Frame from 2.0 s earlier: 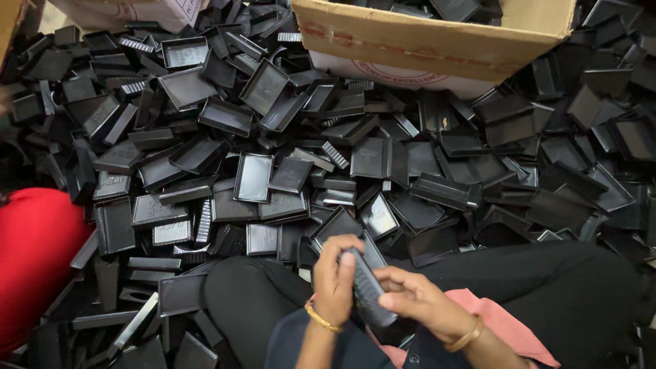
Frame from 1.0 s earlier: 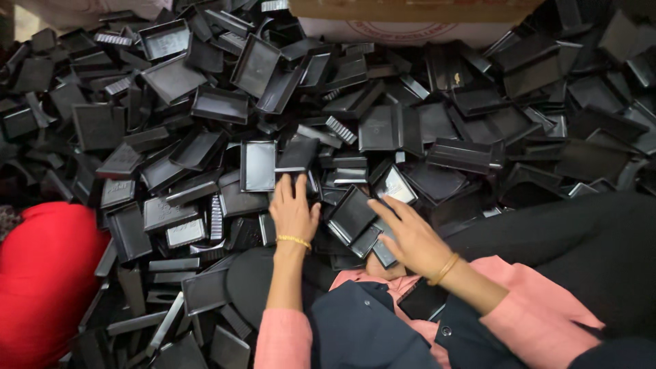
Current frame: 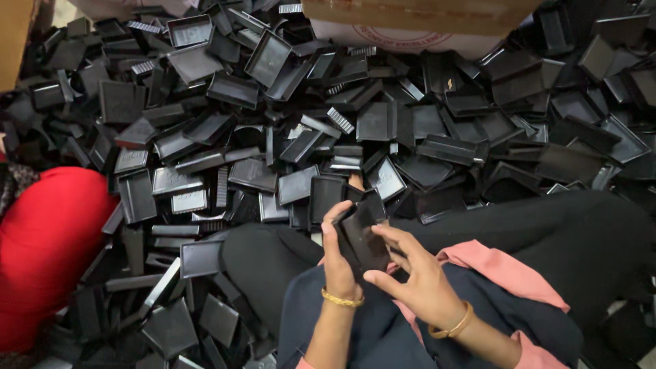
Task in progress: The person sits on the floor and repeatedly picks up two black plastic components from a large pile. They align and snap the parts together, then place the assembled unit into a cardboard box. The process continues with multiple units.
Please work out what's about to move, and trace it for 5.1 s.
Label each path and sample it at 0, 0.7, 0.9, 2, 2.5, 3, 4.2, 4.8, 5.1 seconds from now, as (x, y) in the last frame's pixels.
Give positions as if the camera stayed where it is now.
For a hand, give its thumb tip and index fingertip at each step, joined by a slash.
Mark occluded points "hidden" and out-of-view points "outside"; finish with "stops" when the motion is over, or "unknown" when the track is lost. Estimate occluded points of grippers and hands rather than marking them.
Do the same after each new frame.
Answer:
black ribbed plastic case half: (351, 244) (360, 286) (410, 53) hidden hidden hidden hidden hidden hidden
black plastic lid: (369, 236) (365, 285) (416, 56) hidden hidden hidden hidden hidden hidden
black ribbed plastic case half: (327, 198) (327, 198) (326, 200) (368, 258) (371, 255) (370, 255) hidden hidden hidden
black plastic lid: hidden (365, 212) (365, 212) (383, 250) (382, 251) (369, 268) hidden hidden hidden
black ribbed plastic case half: hidden hidden hidden hidden hidden hidden (297, 237) (338, 247) (337, 250)
black plastic lid: hidden hidden hidden hidden hidden hidden (401, 173) (362, 236) (356, 242)
left hand: (324, 224)/(347, 205) (323, 240)/(331, 251) (336, 227)/(343, 224) (359, 240)/(361, 212) (351, 226)/(363, 210) (348, 227)/(336, 239) (285, 258)/(263, 220) (318, 234)/(342, 213) (316, 238)/(330, 209)
right hand: (370, 278)/(376, 229) (390, 292)/(395, 274) (437, 126)/(435, 110) (389, 272)/(390, 243) (387, 275)/(393, 227) (389, 283)/(382, 255) (405, 188)/(407, 162) (367, 257)/(374, 242) (365, 269)/(368, 230)

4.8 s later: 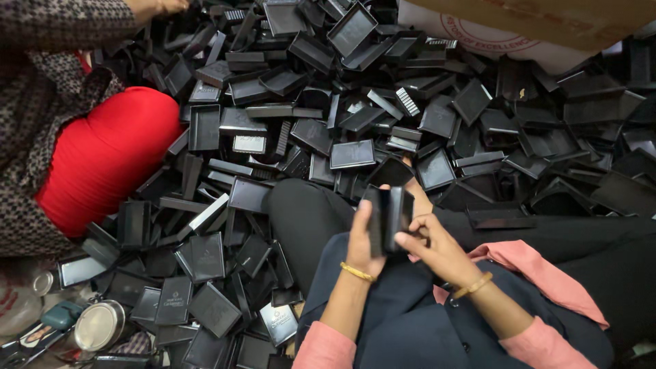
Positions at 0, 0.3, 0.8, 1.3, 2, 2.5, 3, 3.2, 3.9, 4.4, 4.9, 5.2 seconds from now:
black ribbed plastic case half: (377, 220) (377, 222) (392, 238) (388, 195) hidden hidden hidden hidden hidden hidden hidden hidden
black plastic lid: (399, 218) (398, 218) (388, 243) (390, 199) hidden hidden hidden hidden hidden hidden hidden hidden
black plastic case half: hidden hidden hidden hidden (272, 265) (261, 252) (372, 196) (388, 222) (396, 201) hidden hidden hidden
black plastic lid: hidden hidden hidden hidden (434, 173) (444, 162) (409, 199) (425, 210) (471, 200) (437, 213) (411, 241) (393, 248)
black ribbed plastic case half: hidden hidden hidden hidden hidden hidden hidden hidden hidden (402, 223) (407, 239) (395, 239)
left hand: (362, 202)/(388, 189) (361, 205)/(378, 183) (373, 203)/(376, 204) (311, 222)/(300, 235) (285, 250)/(263, 240) (264, 244)/(253, 239) (362, 193)/(352, 175) (360, 200)/(374, 187) (390, 187)/(373, 175) (378, 194)/(393, 184) (382, 196)/(404, 204) (353, 199)/(365, 218)
right hand: (400, 239)/(409, 228) (402, 244)/(411, 210) (405, 244)/(391, 233) (411, 197)/(415, 195) (417, 183)/(434, 153) (434, 177)/(458, 143) (419, 235)/(426, 195) (419, 238)/(434, 200) (467, 230)/(483, 197) (430, 247)/(444, 209) (429, 257)/(414, 235) (407, 268)/(417, 249)

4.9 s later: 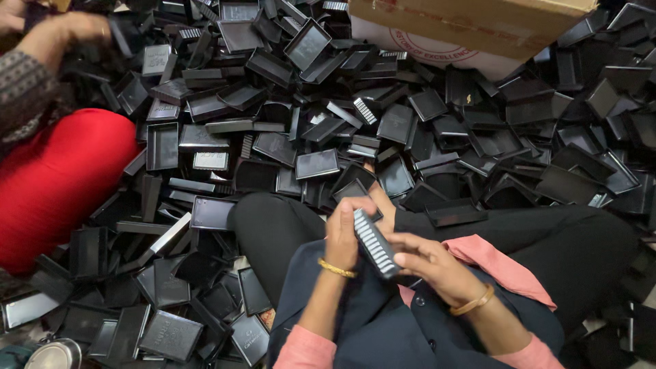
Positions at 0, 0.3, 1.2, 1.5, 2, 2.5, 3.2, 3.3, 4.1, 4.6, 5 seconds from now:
black plastic lid: (377, 244) (359, 253) hidden hidden hidden hidden hidden hidden hidden hidden hidden
black ribbed plastic case half: (255, 176) (255, 176) (216, 193) (283, 123) (375, 206) (375, 210) (387, 223) (381, 222) hidden hidden hidden
black plastic lid: hidden hidden (377, 268) (383, 277) (409, 208) (402, 210) (390, 232) (381, 237) hidden hidden hidden
black ribbed plastic case half: hidden hidden hidden hidden hidden hidden hidden hidden (299, 163) (347, 205) (355, 209)
black plastic lid: hidden hidden hidden hidden (384, 146) (384, 146) (384, 146) (384, 146) (384, 151) (372, 185) (367, 210)
left hand: (345, 203)/(368, 209) (316, 208)/(331, 225) (227, 206)/(193, 190) (274, 143)/(275, 116) (360, 199)/(354, 192) (366, 222)/(369, 180) (376, 204)/(377, 193) (371, 202)/(359, 203) (293, 176)/(290, 156) (314, 182)/(343, 169) (330, 183)/(355, 180)
right hand: (394, 259)/(380, 238) (375, 272)/(384, 252) (383, 275)/(372, 250) (390, 301)/(368, 250) (408, 208)/(401, 199) (400, 222)/(412, 184) (397, 240)/(383, 230) (393, 242)/(381, 236) (360, 172)/(382, 135) (373, 215)/(383, 175) (364, 243)/(368, 208)

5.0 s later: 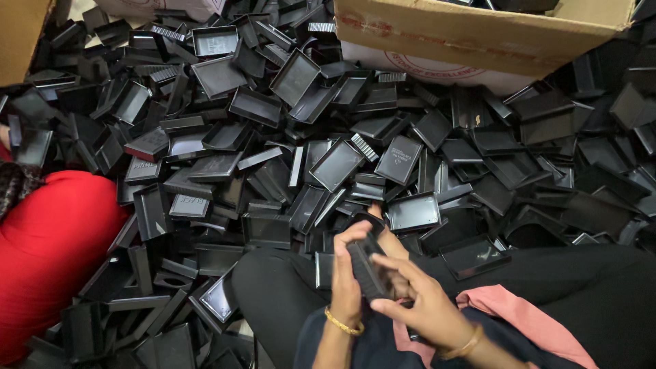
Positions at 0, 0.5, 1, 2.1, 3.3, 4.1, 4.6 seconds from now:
black plastic lid: (377, 266) (362, 269) hidden hidden hidden hidden hidden
black ribbed plastic case half: (268, 230) (268, 230) (301, 226) (373, 267) hidden hidden hidden
black plastic lid: (413, 212) (413, 212) (408, 214) (388, 264) hidden hidden hidden
black ribbed plastic case half: hidden hidden hidden hidden (267, 221) (358, 251) (382, 265)
black plastic lid: hidden hidden hidden hidden (362, 230) (380, 248) (378, 272)
left hand: (334, 246)/(361, 235) (328, 244)/(330, 245) (289, 230)/(283, 217) (346, 242)/(375, 233) (269, 226)/(254, 215) (335, 230)/(357, 213) (355, 228)/(364, 232)
right hand: (378, 306)/(378, 260) (385, 265)/(386, 230) (419, 242)/(415, 218) (386, 301)/(393, 258) (395, 230)/(379, 219) (378, 283)/(391, 241) (392, 278)/(382, 256)

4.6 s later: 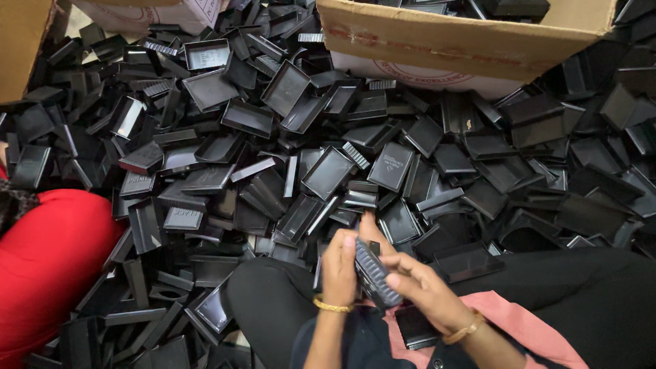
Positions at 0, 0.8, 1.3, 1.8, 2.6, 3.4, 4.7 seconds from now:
black ribbed plastic case half: hidden hidden (265, 204) (268, 226) (341, 266) (368, 277) hidden
black plastic lid: hidden (398, 222) (398, 222) (413, 235) hidden (395, 218) hidden
black plastic lid: hidden hidden hidden hidden (387, 234) (364, 287) hidden
left hand: (348, 236)/(358, 241) (181, 172)/(150, 166) (272, 232)/(261, 203) (277, 252)/(268, 236) (301, 244)/(329, 232) (339, 239)/(349, 250) (303, 254)/(306, 233)
right hand: (386, 286)/(377, 264) (514, 161)/(502, 134) (432, 248)/(426, 221) (426, 238)/(420, 226) (377, 256)/(392, 230) (381, 281)/(362, 270) (400, 278)/(405, 244)

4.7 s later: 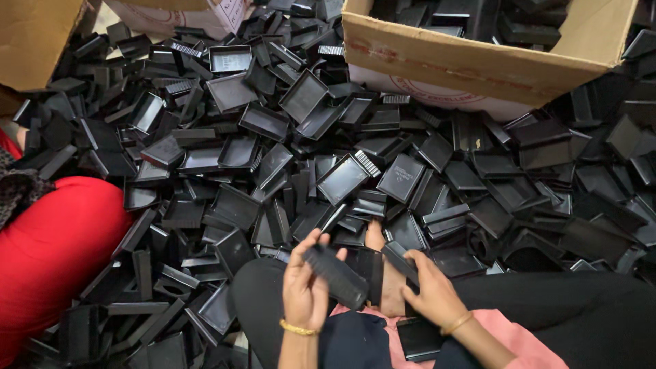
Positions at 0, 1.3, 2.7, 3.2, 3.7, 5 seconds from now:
black ribbed plastic case half: (336, 275) (376, 295) hidden hidden hidden hidden
black plastic lid: (401, 262) (373, 309) hidden hidden hidden hidden
black ribbed plastic case half: hidden hidden (367, 190) (369, 264) (377, 295) (384, 290)
black plastic lid: hidden hidden (439, 225) (434, 232) (391, 286) (381, 299)
left hand: (310, 257)/(314, 237) (355, 254)/(358, 265) (359, 223)/(354, 211) (337, 251)/(349, 232) (372, 253)/(392, 239) (350, 255)/(351, 266)
right hand: (402, 289)/(409, 256) (385, 306)/(369, 294) (442, 234)/(433, 207) (450, 237)/(451, 217) (391, 305)/(403, 257) (395, 320)/(395, 290)

